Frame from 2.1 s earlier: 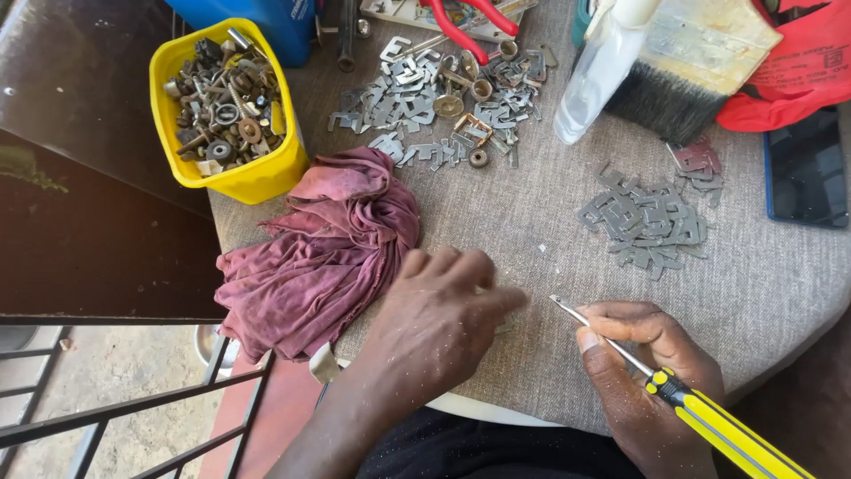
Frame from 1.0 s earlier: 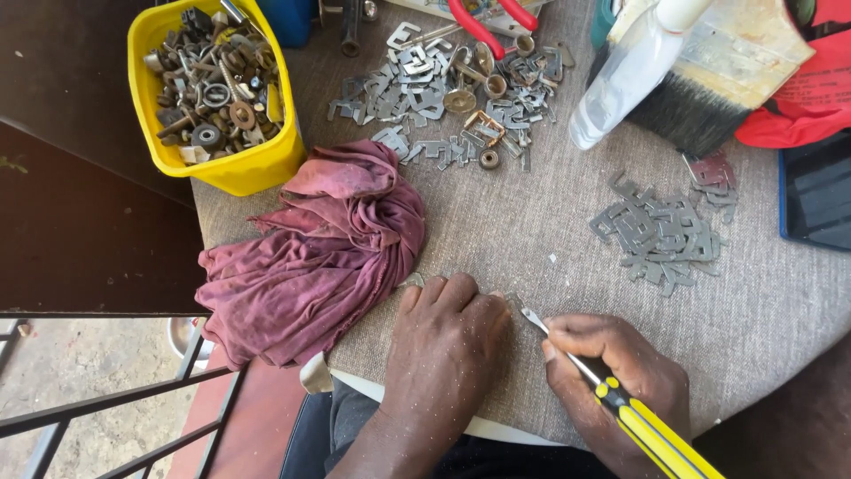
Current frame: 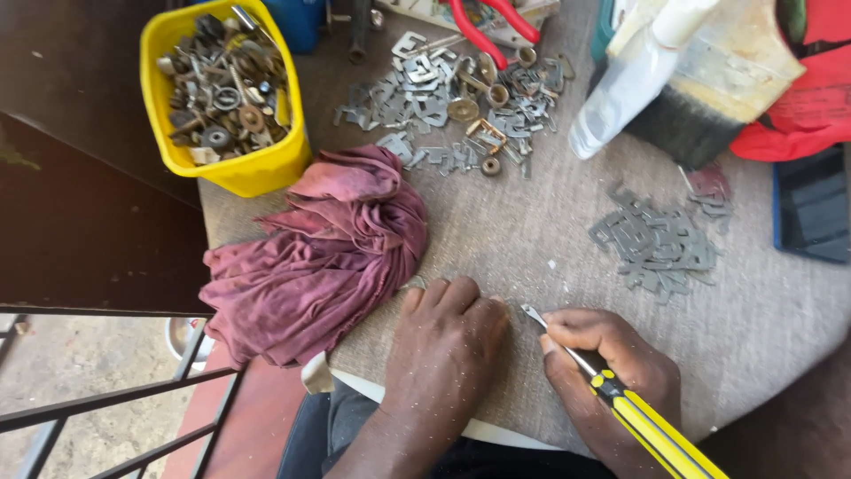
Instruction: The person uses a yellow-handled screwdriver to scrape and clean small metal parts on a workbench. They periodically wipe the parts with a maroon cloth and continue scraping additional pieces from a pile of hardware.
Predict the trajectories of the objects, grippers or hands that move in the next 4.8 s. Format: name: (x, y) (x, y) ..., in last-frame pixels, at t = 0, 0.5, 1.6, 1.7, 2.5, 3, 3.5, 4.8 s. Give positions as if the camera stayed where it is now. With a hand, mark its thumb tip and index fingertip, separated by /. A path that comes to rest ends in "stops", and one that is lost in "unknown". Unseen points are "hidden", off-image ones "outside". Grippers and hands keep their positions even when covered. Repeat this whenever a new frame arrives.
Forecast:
yellow-handled screwdriver: (609, 389) (607, 387) (611, 391) (600, 392) (622, 374) (650, 353) (646, 341) (631, 345)
left hand: (501, 312)/(492, 327) (504, 313)/(488, 328) (500, 313)/(486, 330) (496, 309)/(481, 328) (500, 310)/(490, 319) (488, 321)/(487, 328) (494, 329)/(495, 329) (480, 319)/(476, 333)

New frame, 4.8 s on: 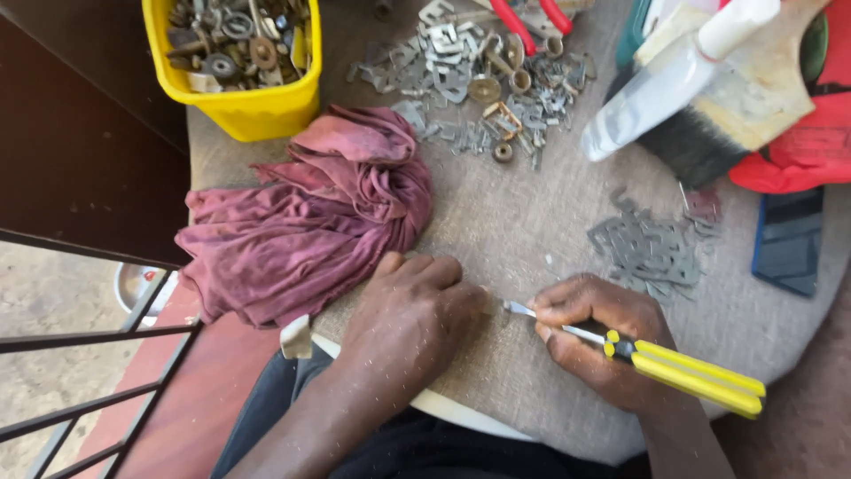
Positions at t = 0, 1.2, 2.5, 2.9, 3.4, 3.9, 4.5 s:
yellow-handled screwdriver: (621, 347) (671, 363) (673, 315) (666, 307) stops
maroon cloth: (312, 220) (312, 220) (312, 220) (379, 224) (365, 267) (371, 239) (419, 244)
flat notched metal plate: (496, 307) (510, 313) (510, 313) (529, 310) (498, 245) (481, 212) (470, 226)
left hand: (478, 303)/(471, 316) (470, 294)/(496, 266) (487, 306)/(500, 285) (465, 264)/(425, 241) (426, 178)/(424, 213) (415, 154)/(439, 175) (419, 132)/(415, 93)
right hand: (543, 332)/(542, 326) (579, 310)/(590, 305) (614, 297)/(609, 266) (548, 337)/(541, 307) (521, 273)/(517, 272) (506, 212)/(488, 194) (489, 225)/(476, 207)

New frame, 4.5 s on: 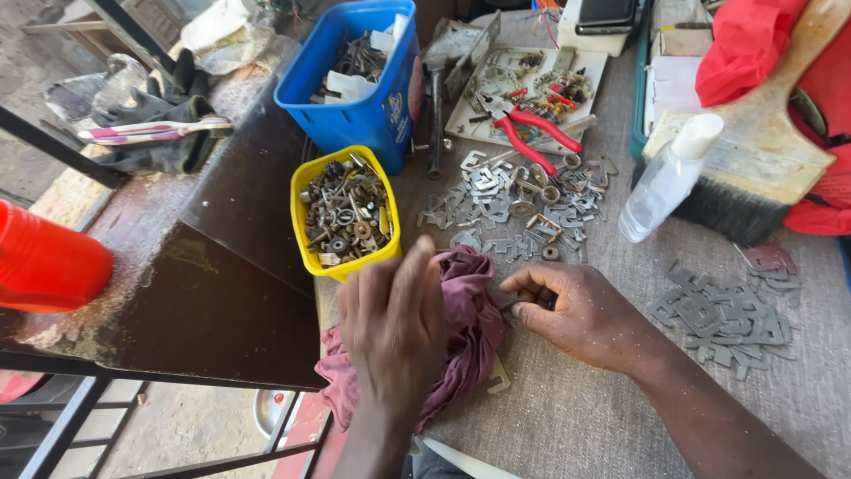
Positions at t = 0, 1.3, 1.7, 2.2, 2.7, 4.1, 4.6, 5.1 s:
maroon cloth: (432, 339) (421, 349) (429, 344) (442, 333) (435, 335) (431, 323) (414, 321) (408, 327)
flat notched metal plate: (511, 310) (500, 312) hidden hidden hidden (485, 295) (506, 277) hidden
left hand: (434, 266)/(427, 244) (485, 299)/(486, 337) (510, 315)/(506, 277) (479, 304)/(478, 263) (486, 309)/(484, 275) (458, 303)/(458, 259) (460, 302)/(450, 267) (447, 300)/(438, 259)
right hand: (516, 309)/(504, 296) (521, 303)/(505, 298) (504, 314)/(502, 307) (693, 223)/(589, 184) (649, 247)/(551, 217) (500, 317)/(500, 299) (518, 286)/(523, 283) (749, 273)/(732, 265)

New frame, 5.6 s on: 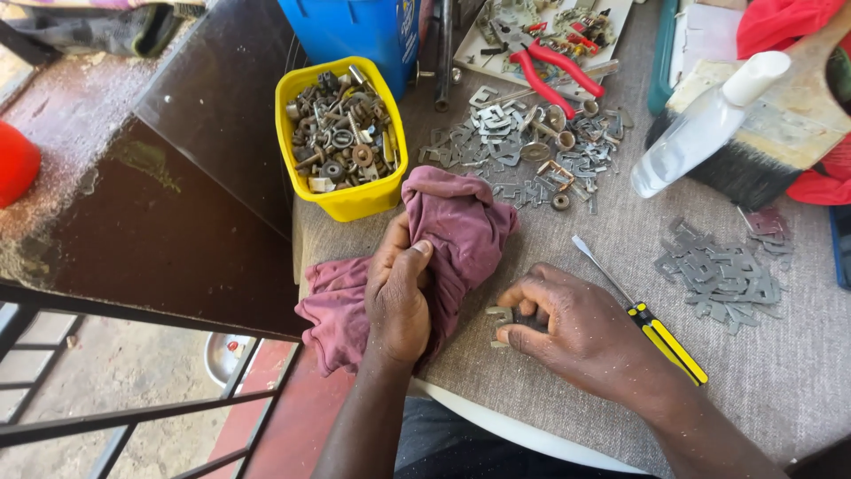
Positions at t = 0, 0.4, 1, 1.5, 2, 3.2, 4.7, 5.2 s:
yellow-handled screwdriver: (641, 315) (643, 314) (636, 323) (627, 358) (626, 359) (703, 369) (645, 434) (657, 429)
maroon cloth: (412, 266) (407, 269) (401, 287) stops
flat notched metal plate: (501, 326) (529, 325) (526, 325) hidden hidden (532, 316) (546, 337) (545, 338)
left hand: (425, 244)/(433, 200) (491, 248)/(454, 238) (534, 347)/(521, 356) (574, 325)/(580, 331) (553, 303)/(560, 299) (537, 333)/(523, 343) (547, 344)/(532, 369) (547, 347)/(529, 373)
right hand: (499, 336)/(504, 316) (603, 305)/(598, 289) (663, 339)/(640, 338) (665, 363)/(609, 359) (662, 366)/(615, 348) (631, 367)/(654, 360) (585, 376)/(600, 385) (591, 375)/(606, 389)

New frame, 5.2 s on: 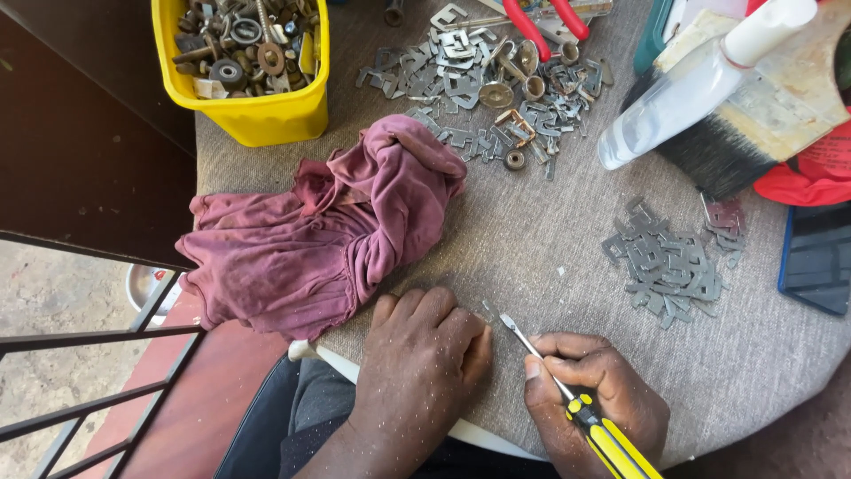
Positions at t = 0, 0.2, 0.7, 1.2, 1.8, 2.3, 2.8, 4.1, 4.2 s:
yellow-handled screwdriver: (584, 411) (582, 410) (581, 397) (597, 401) (581, 392) (579, 388) (585, 397) (603, 402) (592, 395)
left hand: (484, 322)/(460, 348) (485, 321)/(463, 347) (483, 322)/(461, 348) (484, 324)/(464, 345) (486, 325)/(465, 348) (485, 325)/(467, 343) (482, 329)/(464, 345) (488, 330)/(474, 345) (489, 327)/(480, 342)
right hand: (526, 359)/(540, 375) (525, 360)/(542, 376) (525, 355)/(540, 368) (536, 355)/(548, 368) (521, 354)/(538, 365) (519, 348)/(533, 356) (523, 356)/(539, 364) (538, 359)/(549, 369) (530, 357)/(544, 363)

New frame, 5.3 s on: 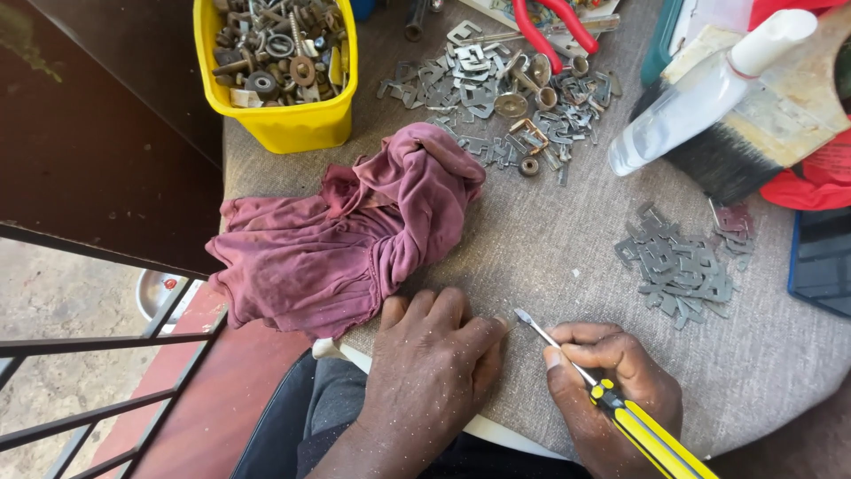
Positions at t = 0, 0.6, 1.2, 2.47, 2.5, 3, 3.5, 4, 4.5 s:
yellow-handled screwdriver: (608, 398) (604, 388) (669, 405) (605, 368) (602, 364) (603, 361) (601, 358) (600, 345) (631, 363)
left hand: (498, 330)/(484, 345) (495, 334)/(477, 352) (506, 326)/(482, 328) (520, 318)/(502, 309) (520, 318)/(501, 310) (519, 315)/(503, 310) (522, 317)/(505, 318) (521, 318)/(503, 322) (519, 322)/(507, 313)
right hand: (547, 352)/(561, 367) (547, 350)/(555, 358) (606, 343)/(630, 355) (548, 331)/(550, 324) (546, 328)/(548, 321) (546, 325)/(543, 318) (548, 325)/(545, 318) (543, 314)/(539, 303) (562, 332)/(559, 319)

